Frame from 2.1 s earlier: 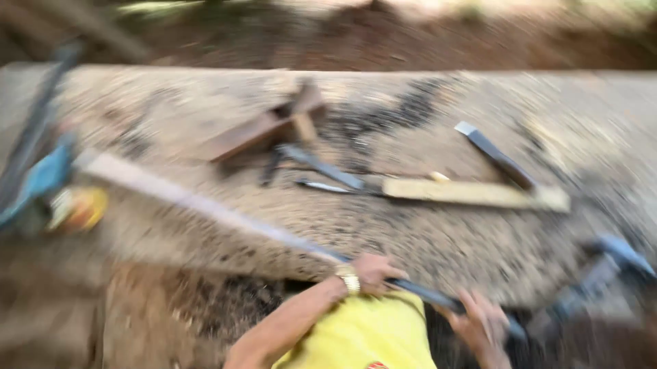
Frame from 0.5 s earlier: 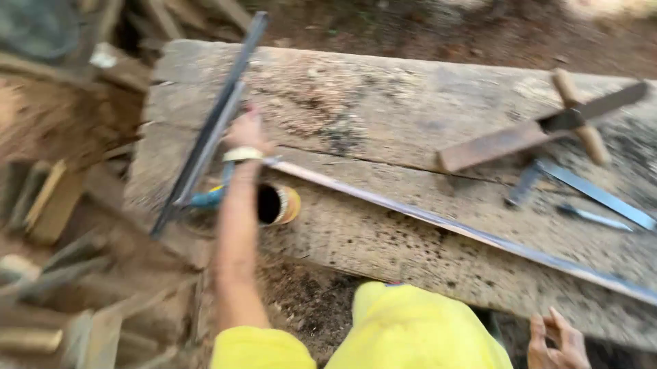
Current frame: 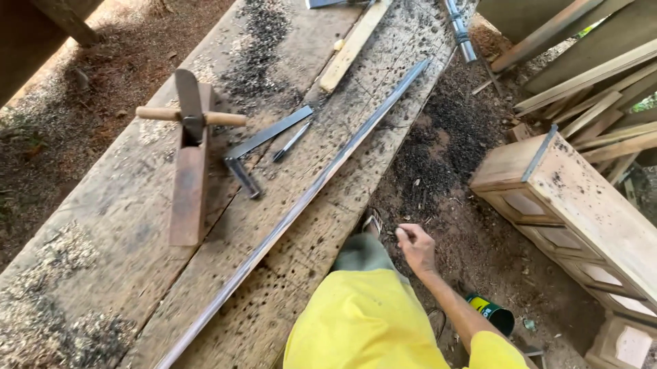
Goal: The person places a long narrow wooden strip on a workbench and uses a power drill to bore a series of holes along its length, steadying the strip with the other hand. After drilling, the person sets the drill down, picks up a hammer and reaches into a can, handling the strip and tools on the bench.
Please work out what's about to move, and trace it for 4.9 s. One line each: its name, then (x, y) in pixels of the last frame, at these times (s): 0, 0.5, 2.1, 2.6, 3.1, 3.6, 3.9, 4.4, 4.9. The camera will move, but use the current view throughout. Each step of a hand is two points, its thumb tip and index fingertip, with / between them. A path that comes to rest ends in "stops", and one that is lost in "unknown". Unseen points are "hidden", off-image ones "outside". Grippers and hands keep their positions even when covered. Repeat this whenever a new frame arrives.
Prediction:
blue power drill: hidden hidden (412, 187) (394, 159) (387, 180) (444, 220) (450, 218) (462, 222) (458, 217)
right hand: (401, 229)/(402, 226) (381, 324)/(342, 305) (524, 170)/(518, 169) (533, 124)/(527, 119) (523, 120)/(517, 120) (498, 158)/(502, 148) (501, 189)/(491, 173) (516, 208)/(501, 184) (497, 146)/(501, 133)

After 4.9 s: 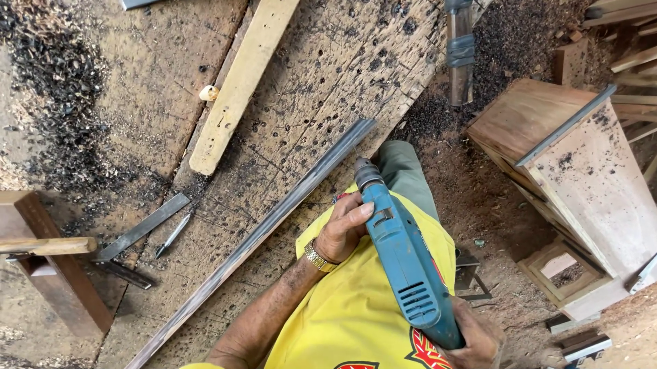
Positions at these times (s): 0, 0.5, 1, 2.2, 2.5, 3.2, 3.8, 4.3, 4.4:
long narrow wooden strip: (195, 301) (195, 301) (195, 301) (204, 299) (198, 294) (195, 285) (191, 283) stops
blue power drill: (404, 258) (405, 260) (401, 262) (398, 257) (402, 266) (413, 304) (422, 309) (420, 311) (422, 315)
left hand: (365, 207)/(385, 201) (367, 209)/(385, 203) (366, 209)/(382, 204) (341, 160)/(333, 157) (336, 160)/(330, 155) (337, 156)/(331, 149) stops
right hand: (422, 325)/(443, 293) (420, 328)/(443, 291) (420, 327)/(446, 289) (422, 337)/(435, 289) (430, 331)/(448, 290) (478, 368)/(479, 338) (493, 354)/(485, 352) (488, 352)/(485, 348) (491, 353)/(488, 353)

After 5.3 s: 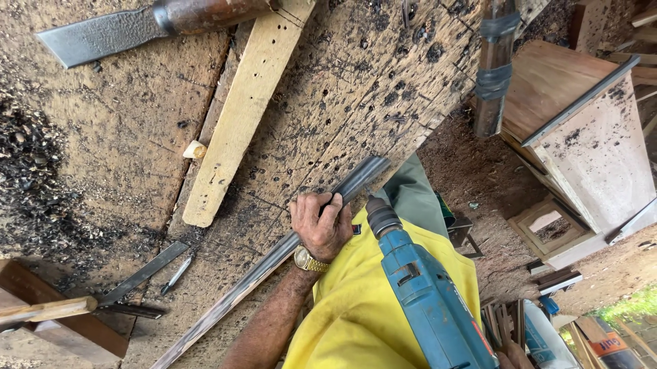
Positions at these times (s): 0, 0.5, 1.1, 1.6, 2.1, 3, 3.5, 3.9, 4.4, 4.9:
long narrow wooden strip: (201, 326) (193, 327) (193, 325) (193, 323) (190, 322) (190, 320) (188, 319) (186, 318) stops
blue power drill: (431, 310) (438, 306) (439, 307) (438, 310) (440, 314) (441, 315) (443, 314) (444, 316) stops
right hand: (496, 348)/(496, 346) (505, 342)/(504, 344) (505, 344)/(504, 345) (501, 349)/(504, 349) (505, 354)/(507, 350) (503, 358)/(505, 359) (506, 354)/(507, 355) (504, 360)/(509, 363) (511, 356)/(514, 358) (511, 365)/(508, 367)

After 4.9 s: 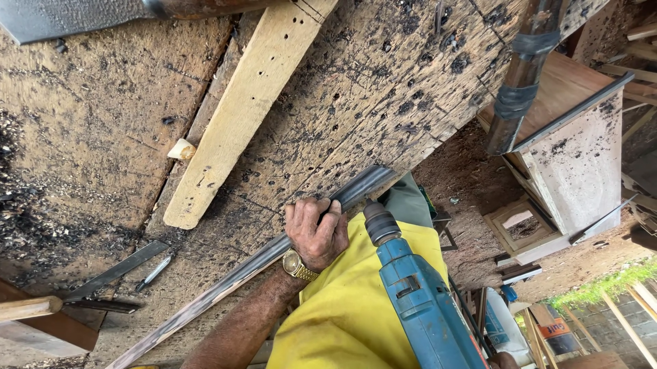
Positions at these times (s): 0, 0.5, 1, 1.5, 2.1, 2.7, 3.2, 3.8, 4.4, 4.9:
long narrow wooden strip: (172, 326) (172, 327) (172, 333) (172, 344) (205, 328) (223, 352) (208, 305) (203, 299) (210, 299) (206, 305)
blue power drill: (426, 314) (427, 314) (427, 308) (434, 285) (539, 318) (488, 280) (410, 329) (338, 367) (335, 359) (331, 355)
left hand: (339, 207)/(337, 210) (340, 208)/(338, 212) (341, 209)/(340, 209) (334, 202)/(334, 205) (338, 205)/(335, 206) (341, 217)/(336, 221) (240, 276)/(221, 279) (246, 261)/(235, 259) (264, 260)/(252, 260) (264, 266)/(251, 270)
right hand: (485, 359)/(480, 360) (484, 357)/(483, 361) (490, 350)/(491, 347) outside/(475, 351) outside/(529, 345) (487, 332)/(491, 319) outside/(420, 362) outside outside outside

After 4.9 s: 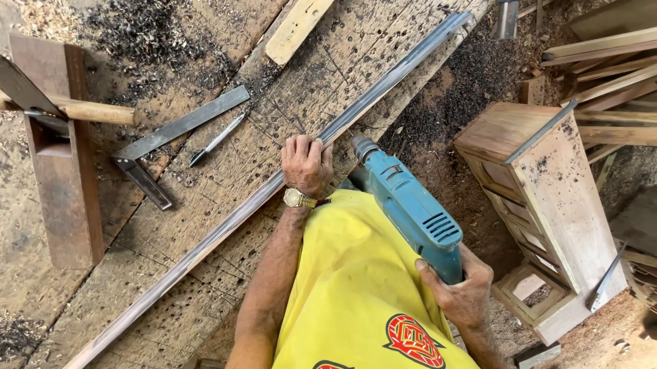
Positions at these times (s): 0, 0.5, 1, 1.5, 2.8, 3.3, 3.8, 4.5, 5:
long narrow wooden strip: (264, 193) (264, 192) (266, 189) (267, 189) (273, 183) (266, 186) (266, 185) (267, 172) (270, 168)
blue power drill: (411, 203) (408, 202) (408, 200) (410, 199) (401, 202) (414, 204) (423, 201) (429, 194) (446, 252)
left hand: (332, 145)/(320, 146) (330, 144)/(320, 146) (330, 144)/(320, 146) (329, 143)/(320, 146) (331, 141)/(322, 140) (333, 140)/(323, 140) (326, 140)/(322, 138) (325, 135)/(321, 131) (327, 134)/(322, 128)
right hand: (421, 264)/(430, 249) (418, 261)/(429, 247) (420, 257)/(430, 242) (423, 257)/(432, 242) (415, 260)/(432, 241) (428, 253)/(441, 232) (441, 250)/(454, 215) (454, 237)/(460, 204) (505, 304)/(498, 287)

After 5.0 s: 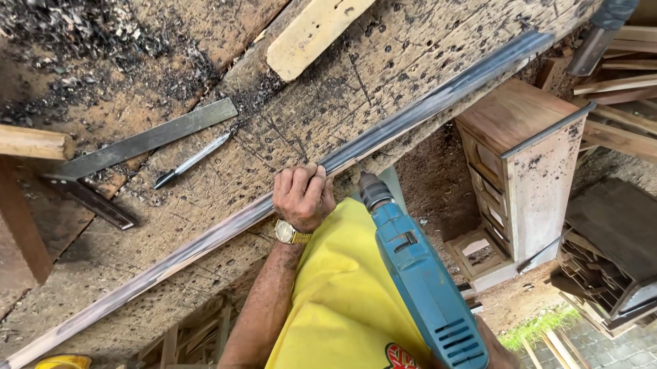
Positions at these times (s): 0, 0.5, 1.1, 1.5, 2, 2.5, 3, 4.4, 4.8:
blue power drill: (423, 285) (421, 294) (418, 296) (418, 299) stops
right hand: (465, 353)/(464, 333) (474, 343)/(465, 344) (469, 333)/(463, 337) (470, 334)/(466, 338) (470, 336)/(466, 340) (468, 346)/(463, 342) (469, 342)/(465, 345) (473, 340)/(468, 343) (473, 336)/(467, 342)

